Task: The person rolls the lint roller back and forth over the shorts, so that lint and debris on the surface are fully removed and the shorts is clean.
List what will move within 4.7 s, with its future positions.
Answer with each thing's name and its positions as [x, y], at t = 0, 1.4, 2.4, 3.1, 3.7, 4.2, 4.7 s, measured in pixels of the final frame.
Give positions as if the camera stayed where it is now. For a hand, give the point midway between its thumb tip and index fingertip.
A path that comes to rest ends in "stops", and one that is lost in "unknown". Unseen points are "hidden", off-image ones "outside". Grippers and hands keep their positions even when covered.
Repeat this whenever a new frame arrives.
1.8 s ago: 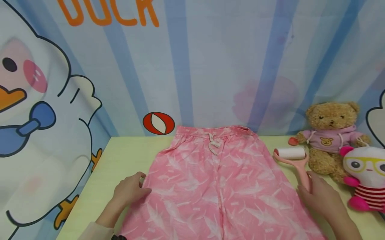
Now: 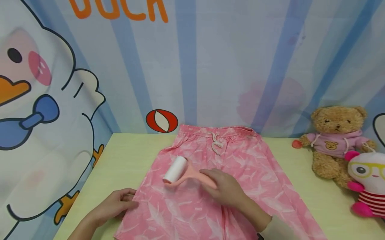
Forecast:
pink lint roller with white roll: [185, 173] [163, 203] [216, 211] [219, 212] [195, 208] [172, 204] [159, 203]
right hand: [200, 173] [180, 199] [230, 208] [234, 209] [210, 203] [189, 199] [175, 197]

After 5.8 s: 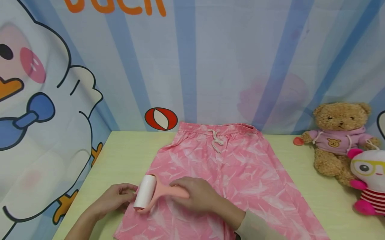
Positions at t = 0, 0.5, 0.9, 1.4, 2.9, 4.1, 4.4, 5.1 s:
pink lint roller with white roll: [156, 192] [163, 171] [163, 170] [175, 168] [223, 172] [176, 168] [167, 168] [171, 160]
right hand: [172, 186] [178, 168] [177, 166] [187, 165] [234, 169] [189, 164] [181, 164] [184, 157]

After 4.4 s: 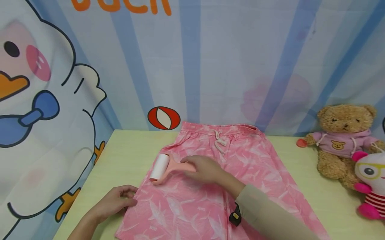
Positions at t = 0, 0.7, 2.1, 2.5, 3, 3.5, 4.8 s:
pink lint roller with white roll: [169, 167] [174, 159] [182, 144] [195, 145] [215, 147] [228, 150] [196, 146]
right hand: [183, 164] [186, 157] [192, 144] [204, 144] [223, 147] [236, 149] [206, 146]

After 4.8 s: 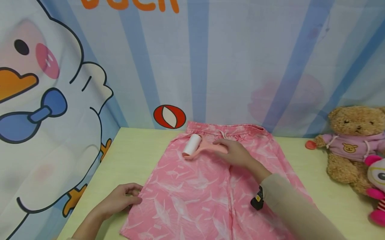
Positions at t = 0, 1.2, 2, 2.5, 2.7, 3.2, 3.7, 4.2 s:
pink lint roller with white roll: [201, 146] [228, 137] [258, 148] [245, 146] [242, 146] [243, 146] [258, 147] [279, 151]
right hand: [211, 146] [238, 139] [267, 148] [253, 146] [251, 146] [251, 146] [265, 146] [284, 150]

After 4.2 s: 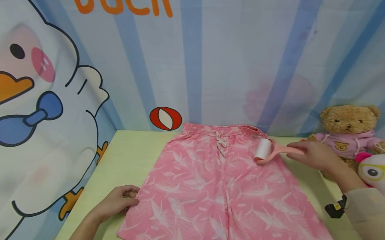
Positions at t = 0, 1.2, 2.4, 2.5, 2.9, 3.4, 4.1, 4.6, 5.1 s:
pink lint roller with white roll: [274, 150] [265, 150] [245, 146] [246, 147] [247, 158] [241, 171] [246, 171] [268, 173] [291, 175]
right hand: [278, 149] [272, 149] [253, 147] [254, 147] [256, 156] [249, 165] [254, 167] [275, 169] [297, 171]

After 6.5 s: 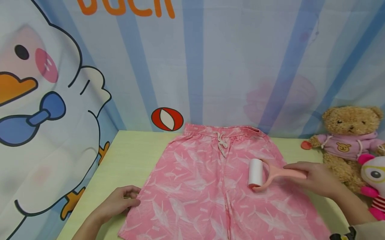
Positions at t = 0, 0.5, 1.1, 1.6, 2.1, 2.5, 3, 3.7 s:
pink lint roller with white roll: [269, 173] [249, 169] [245, 174] [251, 189] [249, 198] [250, 200] [272, 204] [314, 208]
right hand: [277, 169] [257, 166] [254, 170] [260, 184] [260, 192] [261, 195] [281, 199] [321, 202]

